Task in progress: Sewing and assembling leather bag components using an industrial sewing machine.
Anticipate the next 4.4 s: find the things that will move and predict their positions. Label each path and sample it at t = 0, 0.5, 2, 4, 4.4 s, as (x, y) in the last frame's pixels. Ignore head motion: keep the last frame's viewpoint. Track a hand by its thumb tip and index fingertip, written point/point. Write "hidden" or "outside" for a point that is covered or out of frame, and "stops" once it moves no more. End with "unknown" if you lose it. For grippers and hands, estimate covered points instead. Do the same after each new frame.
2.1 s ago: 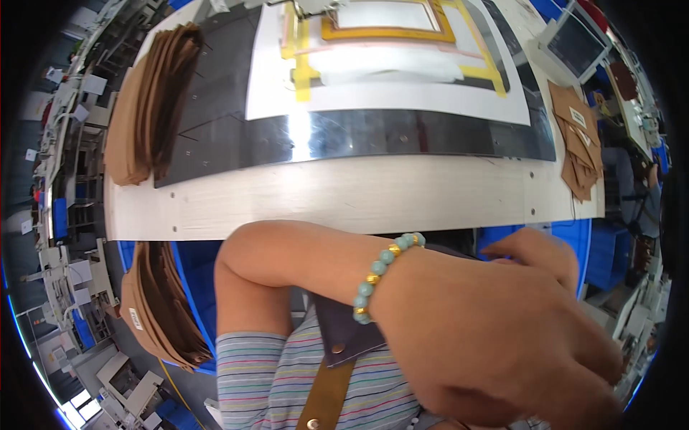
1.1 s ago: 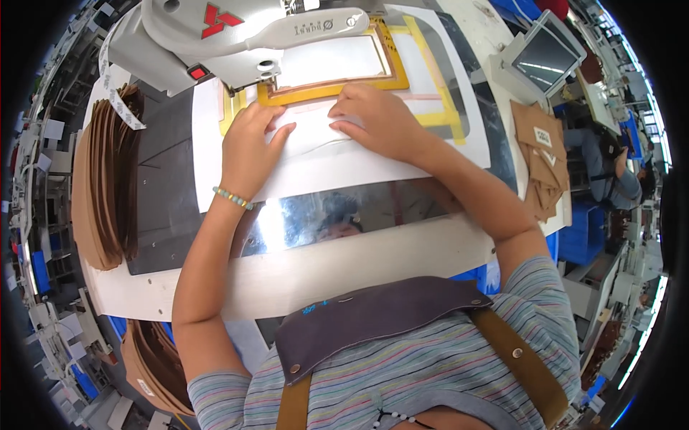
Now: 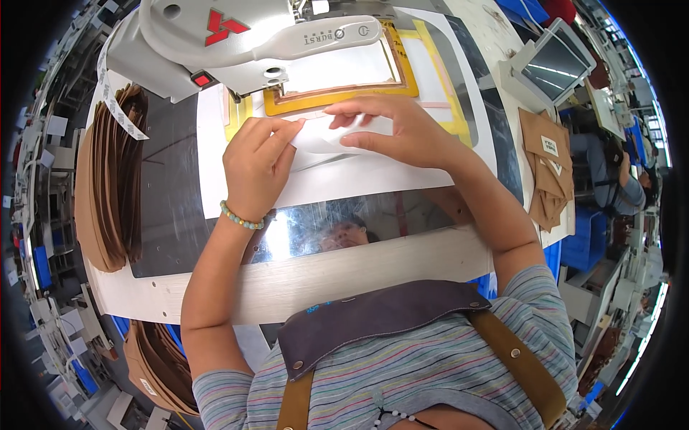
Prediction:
large brown leather panel: (87, 197) (87, 197) (87, 197) (87, 197) (89, 217)
small white paper strip: (313, 115) (413, 82) (388, 81) hidden hidden
left hand: (287, 141)/(299, 122) (264, 134)/(256, 114) (285, 146)/(268, 111) (282, 139)/(260, 104) (95, 157)/(88, 151)
right hand: (345, 142)/(330, 119) (362, 29)/(361, 24) (380, 81)/(381, 77) (356, 85)/(334, 80) (388, 64)/(369, 57)

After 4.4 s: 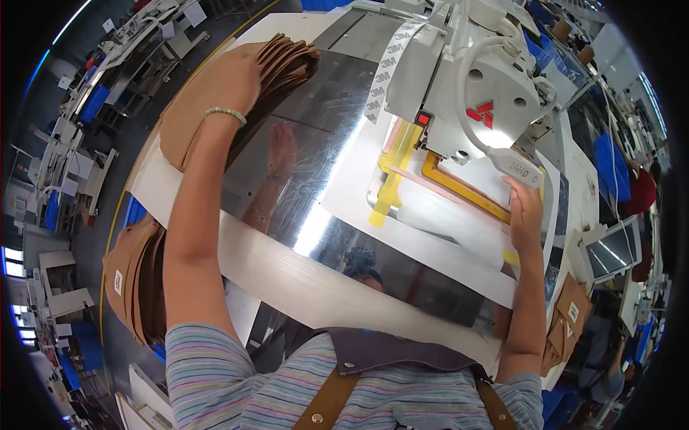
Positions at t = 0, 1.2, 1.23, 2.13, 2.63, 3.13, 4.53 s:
large brown leather panel: (197, 105) (298, 132) (306, 136) (337, 142) (435, 161) (484, 182) (480, 182)
left hand: (257, 69)/(253, 58) (311, 177)/(330, 169) (314, 183)/(333, 174) (237, 176)/(241, 169) (338, 142)/(351, 133) (383, 169)/(402, 160) (385, 176)/(399, 154)
right hand: (516, 195)/(507, 181) (458, 221)/(454, 204) (449, 224)/(446, 207) (412, 199)/(414, 202) (490, 229)/(492, 227) (520, 250)/(528, 236) (520, 259)/(527, 238)

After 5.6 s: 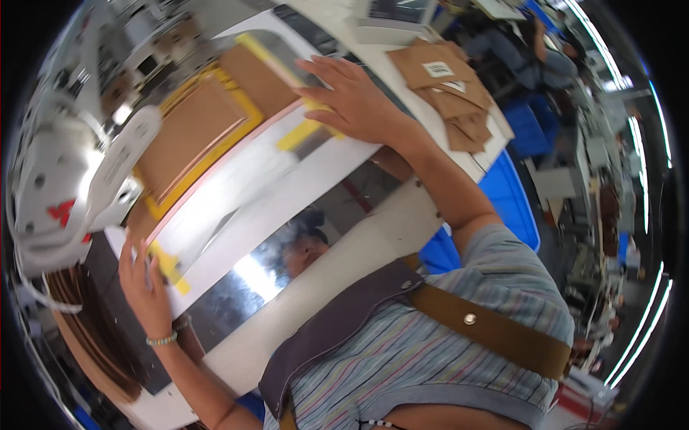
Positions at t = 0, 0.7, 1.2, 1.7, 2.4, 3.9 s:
small brown leather piece with white label: (428, 66) (420, 64) (198, 116) (177, 147) (168, 153) (157, 164)
left hand: (151, 260)/(143, 239) (148, 263)/(139, 240) (143, 226)/(136, 205) (150, 200)/(150, 176) (148, 194)/(150, 169) (121, 207)/(113, 194)
right hand: (317, 112)/(303, 87) (432, 59)/(436, 57) (200, 99)/(201, 94) (176, 130)/(174, 126) (182, 127)/(180, 132) (176, 174)/(159, 188)

